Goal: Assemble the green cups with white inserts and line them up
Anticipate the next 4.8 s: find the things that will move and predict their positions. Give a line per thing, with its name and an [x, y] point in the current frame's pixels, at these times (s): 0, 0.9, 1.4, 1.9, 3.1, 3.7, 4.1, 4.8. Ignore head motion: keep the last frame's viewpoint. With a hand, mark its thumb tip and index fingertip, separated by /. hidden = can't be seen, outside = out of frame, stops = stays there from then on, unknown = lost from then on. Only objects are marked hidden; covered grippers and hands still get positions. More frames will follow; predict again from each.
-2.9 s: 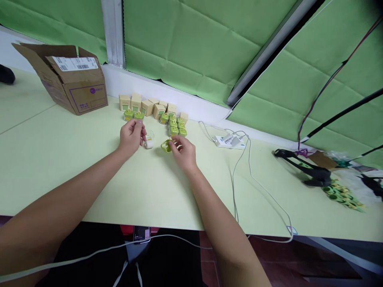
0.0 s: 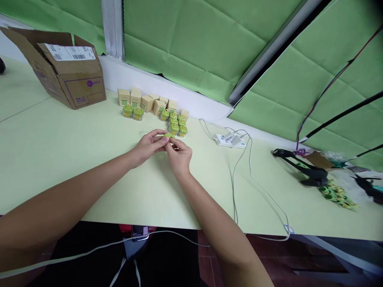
green cup lid: [168, 137] [168, 137] [165, 138] [166, 141] [166, 137] [147, 120] [151, 125] [157, 132]
white insert: hidden hidden hidden hidden hidden [150, 146] [151, 151] [167, 137]
left hand: [169, 138]/[169, 135] [168, 137]/[168, 134] [166, 135]/[165, 136] [170, 137]/[164, 139] [166, 133]/[165, 136] [144, 118]/[143, 123] [149, 120]/[147, 127] [158, 127]/[155, 133]
right hand: [166, 140]/[164, 138] [166, 139]/[165, 138] [166, 139]/[167, 139] [164, 139]/[167, 135] [170, 136]/[168, 132] [153, 153]/[151, 142] [151, 155]/[146, 146] [168, 136]/[170, 133]

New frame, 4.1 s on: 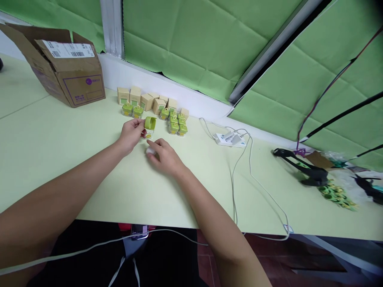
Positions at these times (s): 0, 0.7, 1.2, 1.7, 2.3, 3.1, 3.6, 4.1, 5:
green cup lid: [150, 124] [157, 131] [157, 132] [159, 134] [158, 135] [160, 135] [159, 134] [156, 132] [158, 135]
white insert: [150, 150] [167, 135] stops
left hand: [149, 119]/[147, 126] [157, 126]/[155, 131] [159, 126]/[155, 130] [158, 129]/[157, 133] [157, 130]/[157, 134] [161, 130]/[157, 135] [161, 129]/[158, 134] [161, 130]/[159, 133] [163, 134]/[162, 136]
right hand: [150, 154]/[146, 144] [168, 135]/[170, 132] [164, 137]/[168, 132] [162, 138]/[167, 133] [162, 138]/[164, 133] [162, 138]/[167, 135] [162, 138]/[167, 134] [170, 133]/[172, 132] [169, 136]/[168, 131]

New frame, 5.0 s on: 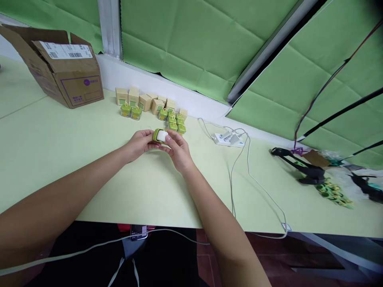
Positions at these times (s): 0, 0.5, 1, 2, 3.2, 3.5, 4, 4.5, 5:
green cup lid: [156, 136] [158, 137] [163, 138] [155, 144] [159, 140] [159, 141] [164, 141] [168, 140] [172, 138]
left hand: [161, 134]/[160, 136] [163, 138]/[160, 139] [156, 136]/[159, 126] [165, 151]/[169, 138] [164, 148]/[165, 136] [163, 148]/[164, 137] [165, 149]/[166, 137] [167, 146]/[167, 134] [160, 136]/[158, 127]
right hand: [167, 136]/[166, 132] [167, 136]/[166, 132] [166, 137]/[167, 131] [159, 143]/[158, 135] [164, 139]/[163, 134] [161, 141]/[164, 136] [165, 137]/[166, 136] [166, 136]/[165, 139] [172, 135]/[170, 136]

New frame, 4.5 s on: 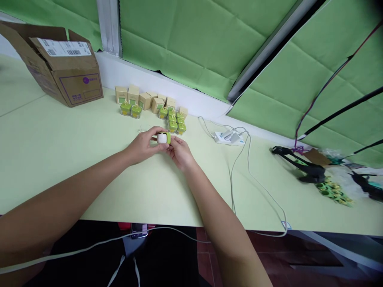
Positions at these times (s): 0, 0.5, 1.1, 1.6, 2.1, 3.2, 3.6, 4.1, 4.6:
green cup lid: [168, 139] [172, 137] [173, 136] [175, 135] [174, 135] [163, 141] stops
white insert: [162, 139] [166, 137] [167, 136] [169, 134] [168, 135] hidden hidden hidden hidden
clear plastic cup: hidden hidden hidden [148, 133] [153, 137] [154, 142] [154, 142] [154, 141] [155, 144]
left hand: [168, 144]/[167, 133] [160, 135]/[159, 126] [160, 139]/[159, 131] [152, 140]/[150, 131] [157, 145]/[157, 133] [163, 149]/[165, 139] [164, 149]/[165, 138] [165, 146]/[165, 137] [164, 150]/[165, 140]
right hand: [166, 135]/[165, 138] [173, 134]/[170, 135] [175, 133]/[172, 135] [178, 129]/[175, 135] [178, 130]/[176, 135] [167, 137]/[164, 137] [166, 138]/[163, 139] stops

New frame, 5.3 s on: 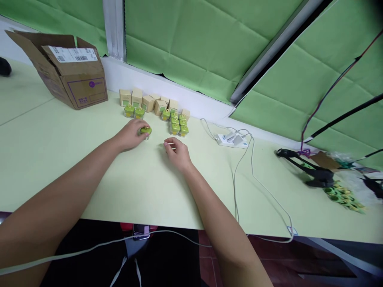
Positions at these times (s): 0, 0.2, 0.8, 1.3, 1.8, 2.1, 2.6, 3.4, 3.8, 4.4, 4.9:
green cup lid: [146, 130] [143, 127] [150, 114] stops
clear plastic cup: [145, 136] [144, 132] [149, 119] stops
green lidded cup: [184, 130] [184, 130] [184, 130] [184, 130] [184, 130] [185, 130] [183, 139] [165, 145] [165, 146] [169, 144] [170, 143]
left hand: [149, 135]/[150, 129] [147, 130]/[148, 126] [152, 118]/[151, 114] [153, 109]/[152, 104] [165, 149]/[168, 152] [163, 151]/[166, 153] [162, 147]/[164, 148] [169, 152]/[168, 146] [170, 153]/[167, 146] [162, 148]/[162, 144] [172, 148]/[168, 139]
right hand: [165, 143]/[164, 143] [165, 143]/[164, 145] [166, 143]/[164, 146] [170, 141]/[167, 143] [183, 134]/[189, 126] [185, 131]/[185, 127] [188, 135]/[187, 138] [167, 144]/[167, 146] [169, 142]/[168, 144] [172, 137]/[172, 141] [174, 137]/[174, 141]

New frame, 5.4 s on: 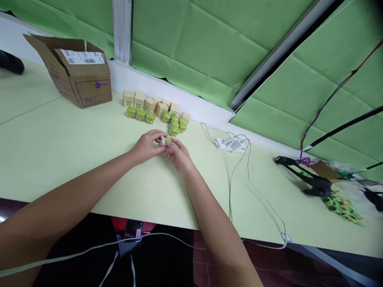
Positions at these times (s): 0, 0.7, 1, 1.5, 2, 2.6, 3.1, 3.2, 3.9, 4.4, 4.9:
white insert: [162, 142] [164, 143] [165, 144] [164, 144] [161, 139] [158, 146] [155, 143] [155, 142] stops
left hand: [165, 147]/[168, 136] [167, 145]/[172, 140] [166, 145]/[171, 142] [166, 147]/[169, 141] [162, 142]/[167, 135] [163, 147]/[167, 146] [166, 145]/[166, 143] [166, 144]/[166, 142] [168, 146]/[164, 144] stops

